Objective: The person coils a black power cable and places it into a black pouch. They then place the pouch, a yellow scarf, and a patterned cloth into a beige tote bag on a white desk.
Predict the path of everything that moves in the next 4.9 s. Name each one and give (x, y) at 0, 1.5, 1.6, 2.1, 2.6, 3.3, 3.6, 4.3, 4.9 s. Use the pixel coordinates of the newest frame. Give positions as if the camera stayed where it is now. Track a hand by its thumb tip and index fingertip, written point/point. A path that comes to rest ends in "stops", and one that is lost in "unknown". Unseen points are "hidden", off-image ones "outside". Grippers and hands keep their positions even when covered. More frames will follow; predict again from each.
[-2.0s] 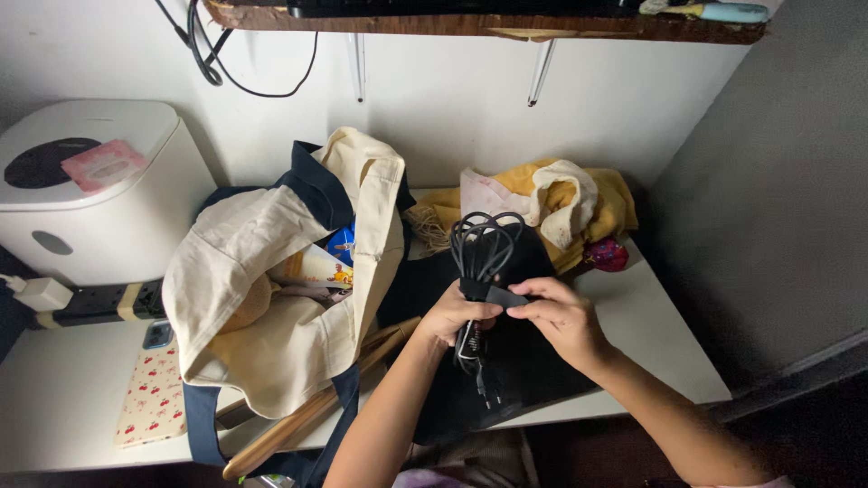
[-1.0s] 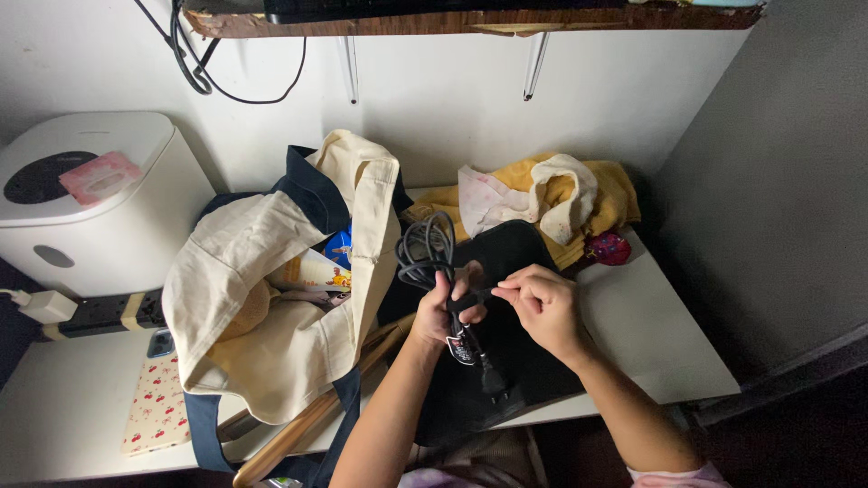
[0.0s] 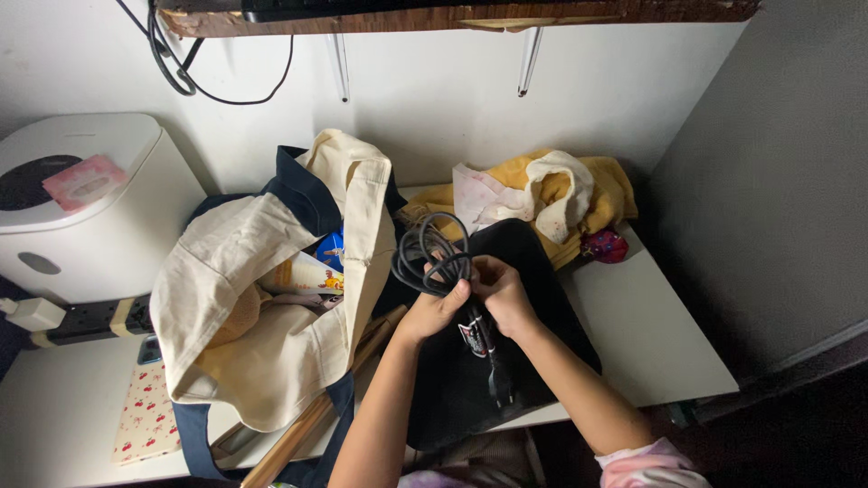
black coiled power cable: (452, 282) (464, 284) (471, 284) (399, 362) (368, 362) (370, 379) (370, 401) (503, 356) (593, 328)
gold hair straightener: (317, 409) (317, 409) (317, 409) (317, 409) (317, 409) (243, 476) outside (429, 338) (527, 279)
beige tote bag with navy straps: (279, 285) (279, 285) (279, 285) (280, 289) (280, 283) (274, 290) (270, 291) (260, 294) (272, 293)
left hand: (471, 283)/(474, 280) (458, 262)/(475, 270) (462, 267)/(469, 270) (313, 435)/(297, 391) (308, 413)/(296, 398) (301, 421)/(298, 418) (310, 425)/(308, 408) (304, 407)/(270, 392) (474, 446)/(478, 387)
right hand: (467, 282)/(466, 273) (473, 284)/(459, 298) (481, 274)/(466, 286) (429, 374)/(411, 354) (403, 365)/(369, 344) (400, 357)/(354, 362) (376, 354)/(358, 368) (512, 306)/(514, 309) (629, 304)/(600, 293)

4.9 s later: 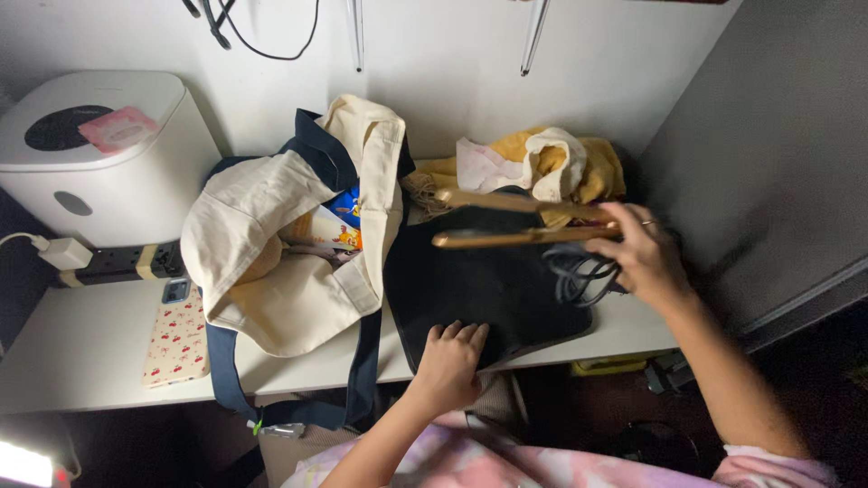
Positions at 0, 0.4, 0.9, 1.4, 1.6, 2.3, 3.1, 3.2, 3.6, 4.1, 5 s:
black coiled power cable: (583, 274) (531, 286) (518, 283) (531, 239) (490, 260) (488, 258) (501, 245) (500, 248) (491, 238) stops
gold hair straightener: (529, 222) (471, 271) (460, 294) (465, 296) (459, 301) (475, 290) stops
black roll-up pouch: (486, 285) (486, 264) (482, 274) (487, 280) (487, 280) (487, 280) (487, 280) (487, 280) (486, 275) (483, 264) (482, 259)
left hand: (475, 377)/(480, 327) (439, 320)/(445, 310) (438, 344)/(453, 334) (462, 349)/(464, 336) (468, 355)/(464, 341) (469, 283)/(468, 258) (466, 275)/(456, 269) (474, 276)/(459, 257) (487, 348)/(491, 318) (466, 280)/(457, 285) (463, 272)/(457, 276)
right hand: (616, 255)/(591, 244) (551, 262)/(525, 259) (527, 296)/(509, 277) (508, 262)/(505, 247) (481, 279)/(472, 251) (464, 281)/(454, 246) (562, 236)/(549, 240) (555, 243)/(544, 247) (545, 257)/(517, 239) (501, 309)/(478, 300) (523, 252)/(503, 243)

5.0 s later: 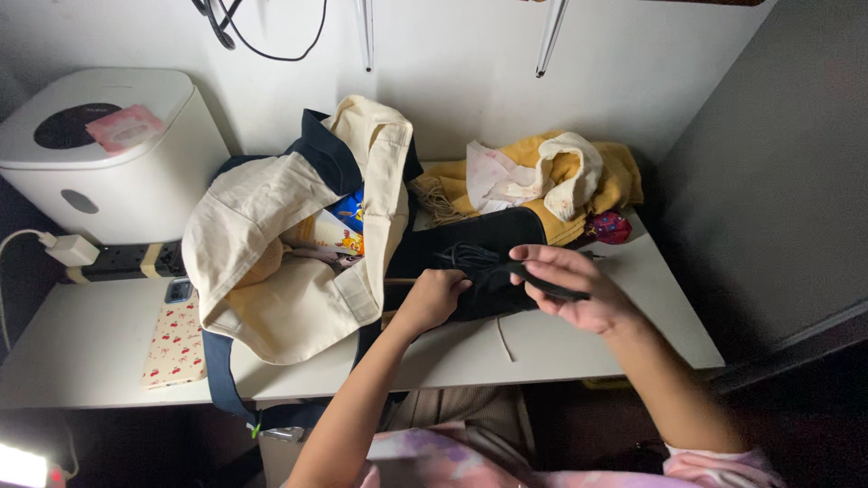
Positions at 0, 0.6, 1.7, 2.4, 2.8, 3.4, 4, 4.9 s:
black roll-up pouch: (486, 277) (482, 279) (485, 282) (489, 293) (486, 297) (486, 301) (491, 301) (493, 303)
left hand: (469, 282)/(463, 286) (461, 304)/(461, 273) (472, 330)/(466, 267) (468, 338)/(458, 294) (492, 354)/(468, 272) (495, 349)/(461, 303) (500, 351)/(462, 310) (477, 326)/(477, 299)
right hand: (531, 267)/(511, 256) (514, 231)/(500, 228) (504, 186)/(502, 194) (497, 184)/(501, 187) (476, 186)/(475, 188) (465, 209)/(452, 208) (456, 261)/(453, 239) (509, 307)/(496, 297)

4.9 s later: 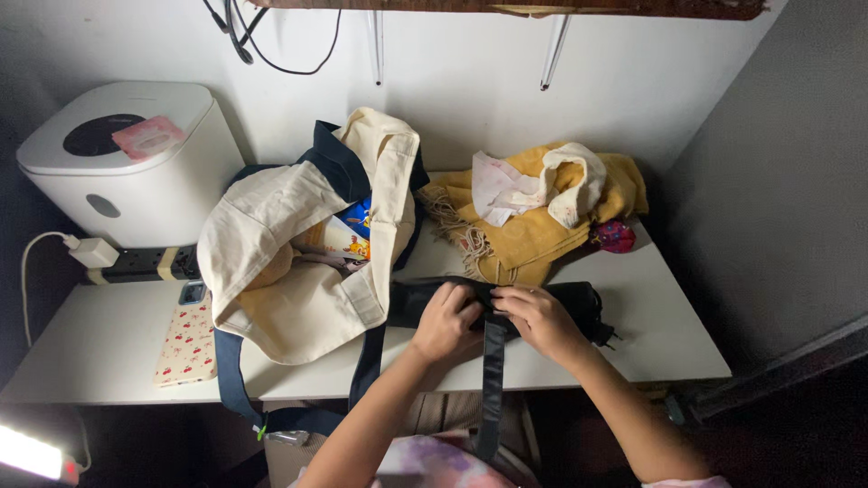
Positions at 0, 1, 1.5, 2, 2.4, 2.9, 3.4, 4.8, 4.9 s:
black roll-up pouch: (491, 305) (493, 307) (492, 309) (491, 307) (493, 309) (501, 317) (528, 290) (492, 308) (490, 308)
left hand: (479, 331)/(479, 305) (489, 329)/(482, 301) (494, 339)/(478, 313) (473, 341)/(467, 274) (476, 343)/(472, 266) (470, 346)/(487, 277) (484, 318)/(493, 237) (470, 329)/(473, 295) (468, 328)/(480, 290)
right hand: (509, 312)/(497, 303) (515, 327)/(505, 306) (493, 279)/(514, 288) (480, 269)/(488, 269) (481, 275)/(469, 271) (507, 295)/(482, 289) (547, 283)/(533, 259) (483, 338)/(484, 329) (487, 322)/(485, 318)

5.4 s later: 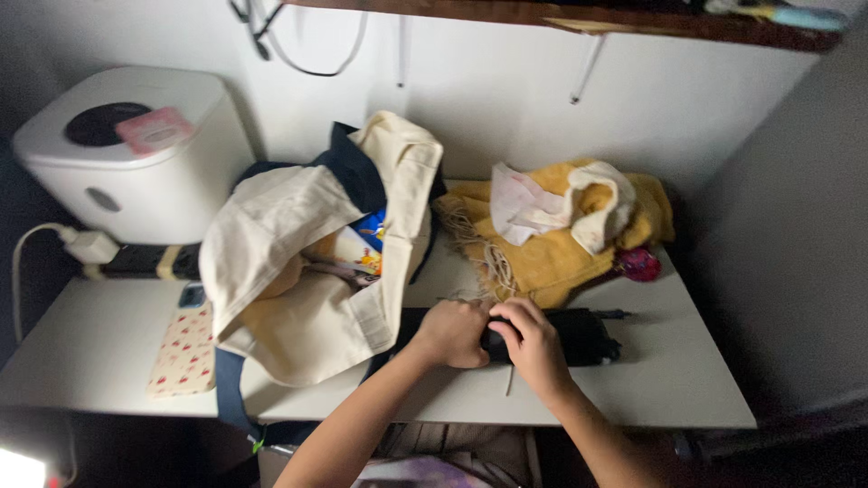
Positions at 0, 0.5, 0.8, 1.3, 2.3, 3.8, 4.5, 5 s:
black roll-up pouch: (499, 336) (493, 335) (507, 331) (510, 336) (543, 331) (446, 191) (446, 205) (394, 213)
beige tote bag with navy straps: (321, 256) (321, 256) (321, 256) (337, 256) (319, 292) (333, 264) (330, 270) (323, 269)
tan scalloped cloth: (282, 278) (282, 278) (282, 278) (282, 278) (356, 253) (450, 353) stops
pale yellow cloth with strings: hidden hidden hidden hidden hidden hidden (194, 220) (208, 350)
left hand: (480, 352)/(486, 314) (469, 355)/(469, 310) (360, 284)/(355, 279) (249, 219)/(239, 205) (308, 278)/(306, 229) (291, 264)/(281, 245) (163, 188)/(153, 182) (297, 330)/(273, 308)
right hand: (497, 325)/(499, 313) (497, 362)/(473, 308) (507, 352)/(469, 297) (516, 352)/(468, 304) (537, 351)/(508, 295) (442, 193)/(378, 176) (446, 210)/(383, 193) (356, 215)/(299, 216)

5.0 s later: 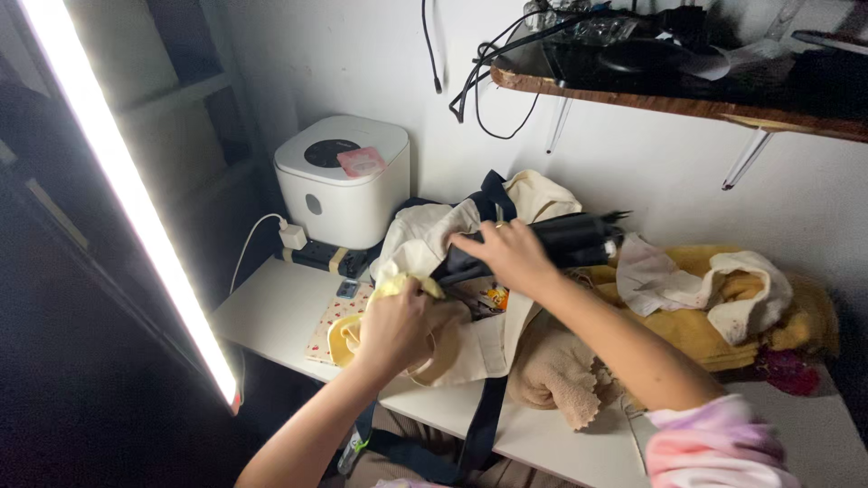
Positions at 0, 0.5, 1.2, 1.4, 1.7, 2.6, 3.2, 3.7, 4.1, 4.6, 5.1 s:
black roll-up pouch: (529, 249) (497, 256) (509, 257) (510, 256) (517, 256) (490, 279) stops
pale yellow cloth with strings: (369, 320) (340, 312) (425, 312) (422, 306) (423, 303) (523, 334) (634, 357) (653, 347) (647, 353) (606, 340) (620, 242)
left hand: (433, 325)/(419, 302) (396, 281)/(384, 223) (473, 281)/(478, 255) (471, 274)/(476, 248) (472, 273)/(492, 239) (563, 229)/(557, 227) (576, 306)/(593, 269) (608, 353)/(613, 316) (611, 332)/(615, 313) (592, 308)/(593, 303) (440, 286)/(445, 283)
right hand: (494, 246)/(451, 237) (457, 267)/(439, 255) (530, 319)/(512, 309) (546, 298)/(540, 296) (574, 270)/(579, 278) (577, 337)/(572, 276) (656, 333)/(649, 306) (695, 332)/(680, 308) (705, 361)/(671, 352) (609, 389)/(624, 329) (628, 277)/(632, 258)

